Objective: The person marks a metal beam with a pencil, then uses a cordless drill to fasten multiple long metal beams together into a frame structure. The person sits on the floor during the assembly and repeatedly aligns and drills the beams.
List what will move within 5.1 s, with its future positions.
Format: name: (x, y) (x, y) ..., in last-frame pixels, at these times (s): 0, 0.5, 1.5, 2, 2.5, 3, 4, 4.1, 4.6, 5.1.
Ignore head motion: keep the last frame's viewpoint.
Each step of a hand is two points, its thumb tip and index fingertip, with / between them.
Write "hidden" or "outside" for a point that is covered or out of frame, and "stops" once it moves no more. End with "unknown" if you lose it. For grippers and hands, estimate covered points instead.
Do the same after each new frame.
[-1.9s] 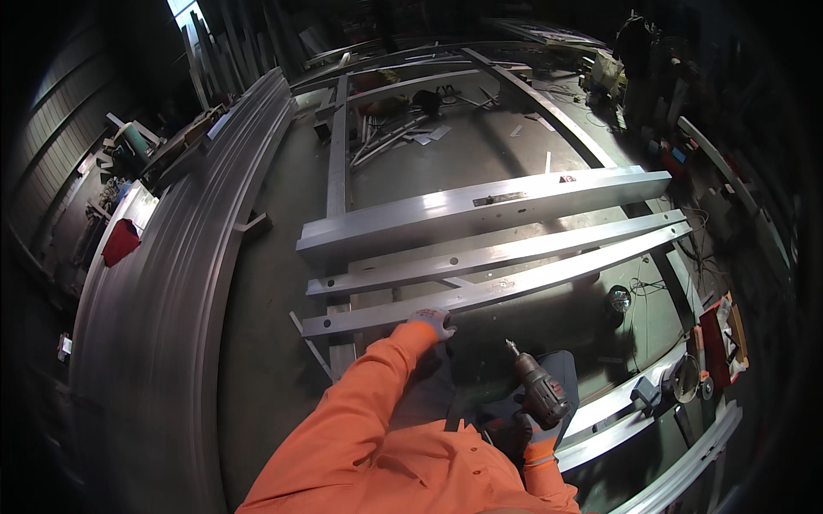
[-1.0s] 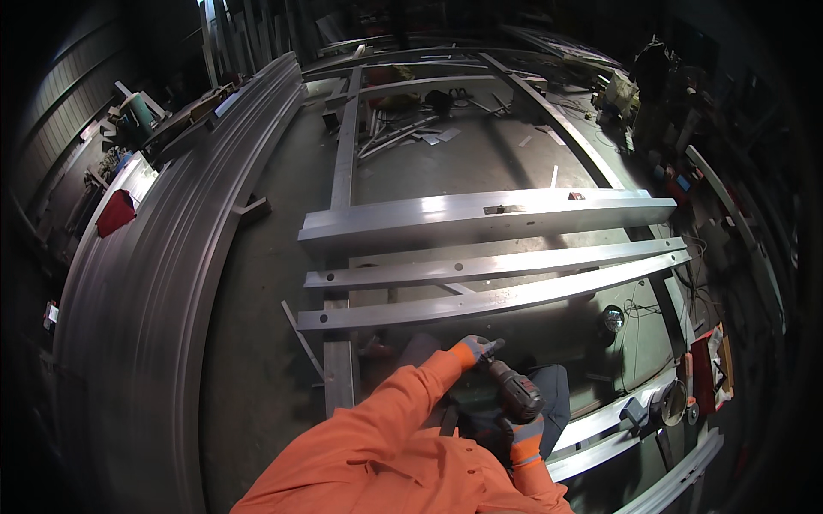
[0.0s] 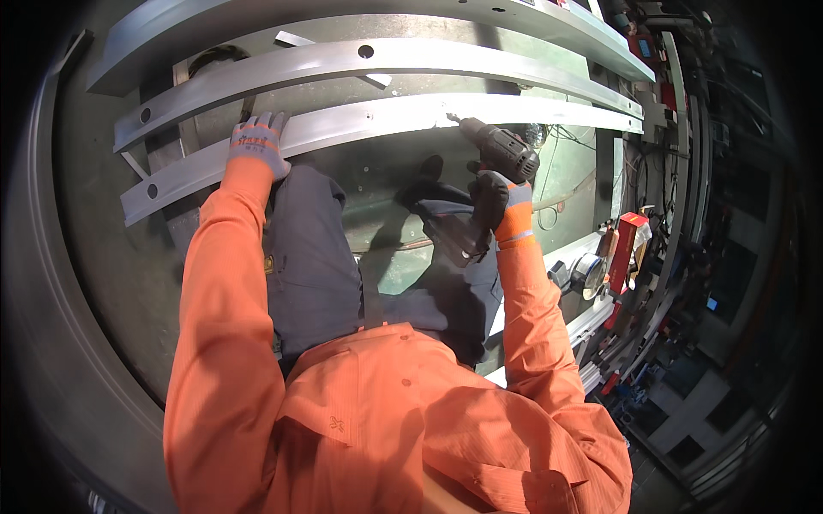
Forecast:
cordless drill: (504, 152) (498, 139) (491, 101) (492, 95) (589, 229) (519, 281) (502, 214) (492, 211) (528, 155) (537, 165)
left hand: (281, 167)/(277, 113) (281, 166)/(280, 114) (283, 162)/(282, 113) (282, 164)/(282, 113) (281, 163)/(279, 108) (479, 222)/(477, 218) (339, 195)/(328, 176) (336, 197)/(326, 183) (337, 186)/(325, 178) (346, 172)/(330, 162)
right hand: (482, 178)/(479, 170) (479, 159)/(479, 148) (488, 119)/(491, 127) (493, 117)/(496, 114) (571, 260)/(566, 223) (514, 319)/(504, 280) (504, 228)/(489, 216) (497, 228)/(480, 215) (535, 179)/(510, 159) (533, 189)/(512, 171)

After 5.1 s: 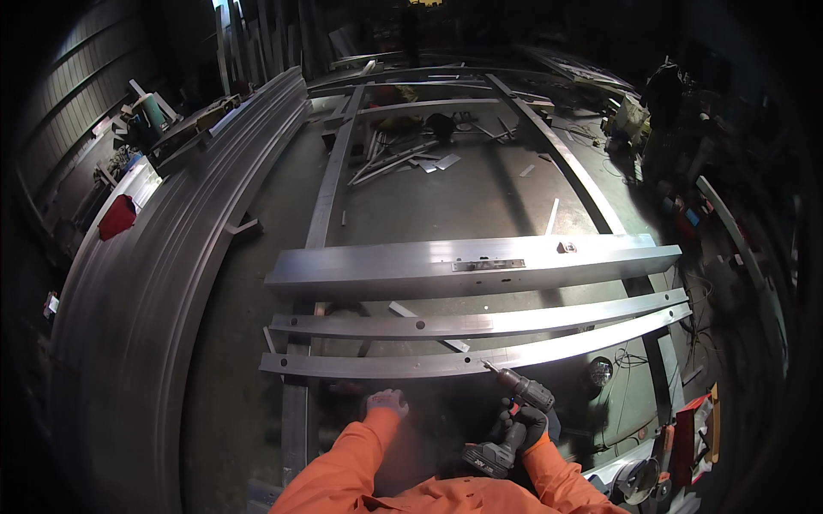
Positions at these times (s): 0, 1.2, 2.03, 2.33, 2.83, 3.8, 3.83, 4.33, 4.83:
cordless drill: (527, 392) (491, 413) (489, 415) (482, 418) (527, 410) stops
left hand: (406, 403)/(398, 396) (446, 388)/(441, 389) (445, 392)/(442, 397) (436, 393)/(429, 398) (389, 396)/(364, 370) (397, 389)/(392, 355) stops
right hand: (524, 410)/(508, 400) (486, 437)/(484, 423) (483, 441)/(478, 426) (478, 440)/(472, 426) (514, 433)/(511, 426) (516, 429)/(515, 423) (516, 429)/(513, 422) (521, 427)/(516, 424) (523, 426)/(516, 422)

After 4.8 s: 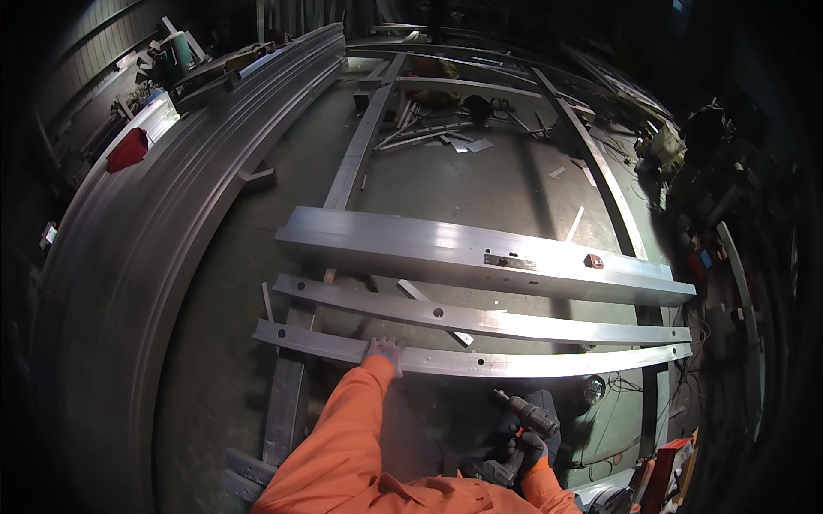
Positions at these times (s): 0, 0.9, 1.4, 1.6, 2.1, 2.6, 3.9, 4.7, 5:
cordless drill: (532, 416) (526, 400) (533, 381) (532, 372) (520, 361) (520, 362) (528, 365) (508, 359) (507, 358)
right hand: (524, 434)/(517, 427) (515, 420)/(513, 418) (519, 395)/(517, 394) (525, 383)/(522, 385) (515, 375)/(517, 361) (511, 371)/(509, 365) (522, 382)/(524, 373) (516, 373)/(522, 366) (514, 374)/(518, 367)

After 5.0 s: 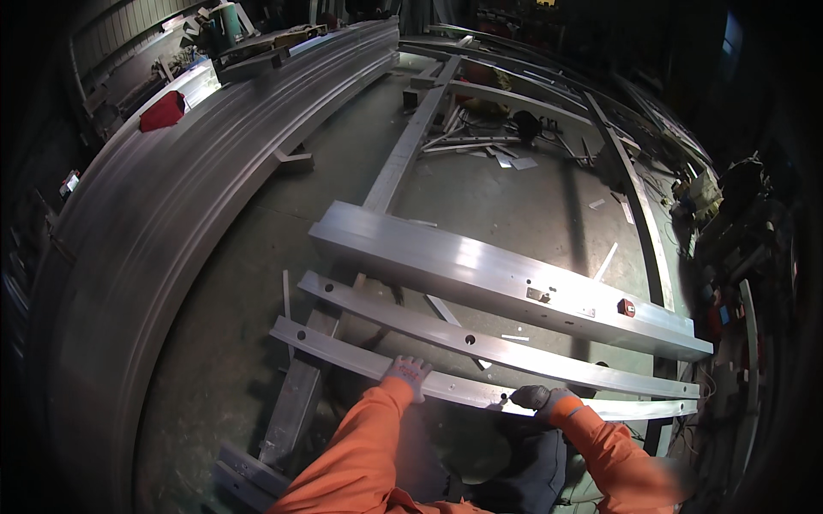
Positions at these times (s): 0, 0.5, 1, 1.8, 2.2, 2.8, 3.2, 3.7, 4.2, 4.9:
cordless drill: (530, 398) (544, 407) (558, 399) (559, 396) (559, 395) (549, 399) (522, 383) (530, 378) (521, 379) (530, 379)
right hand: (535, 415)/(538, 408) (539, 423)/(540, 417) (548, 418)/(548, 413) (549, 403)/(551, 408) (550, 412)/(551, 410) (542, 415)/(534, 403) (525, 401)/(530, 398) (524, 395)/(524, 393) (504, 403)/(505, 398) (514, 404)/(516, 389)

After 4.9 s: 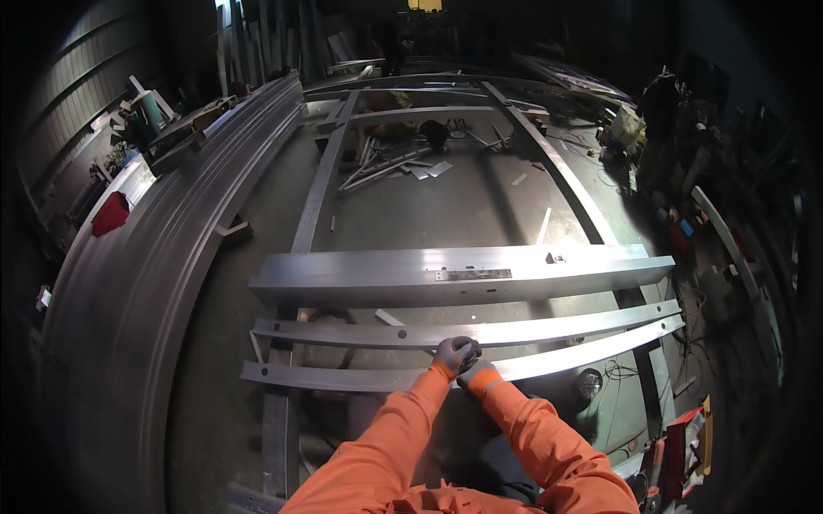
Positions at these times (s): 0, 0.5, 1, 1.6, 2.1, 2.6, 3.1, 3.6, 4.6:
left hand: (471, 346)/(475, 349) (465, 343)/(469, 348) (465, 345)/(468, 340) (660, 330)/(764, 327) (550, 329)/(542, 300) (490, 343)/(477, 342) (486, 342)/(470, 345) (485, 340)/(469, 343) (476, 331)/(467, 335)

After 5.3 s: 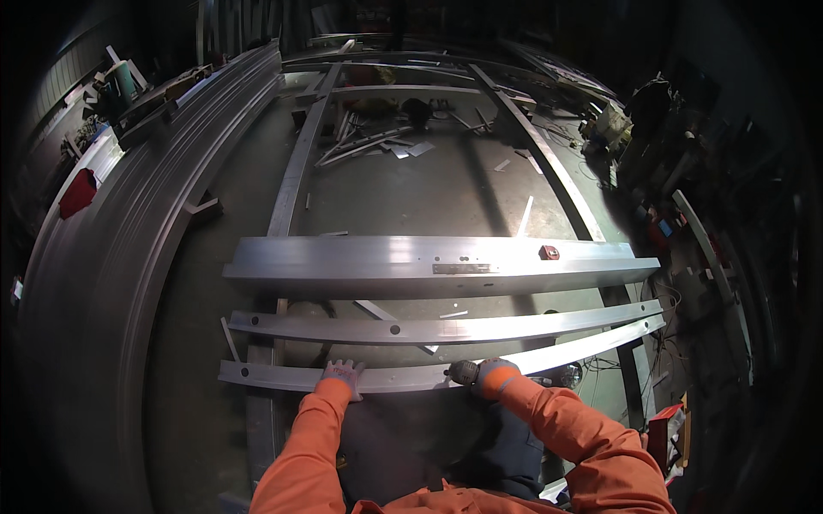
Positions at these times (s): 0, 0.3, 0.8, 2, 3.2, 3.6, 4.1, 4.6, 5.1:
cordless drill: (464, 373) (469, 371) (466, 372) (493, 374) (494, 383) (501, 377) (498, 378) (492, 387) (497, 378)
left hand: (359, 397)/(359, 363) (359, 399)/(359, 368) (358, 400)/(358, 370) (333, 405)/(344, 367) (326, 400)/(340, 369) stops
right hand: (474, 384)/(481, 379) (473, 387)/(484, 381) (474, 385)/(485, 380) (497, 390)/(491, 376) (498, 392)/(490, 387) (511, 388)/(496, 385) (509, 390)/(493, 386) (500, 400)/(493, 387) (510, 386)/(492, 381)

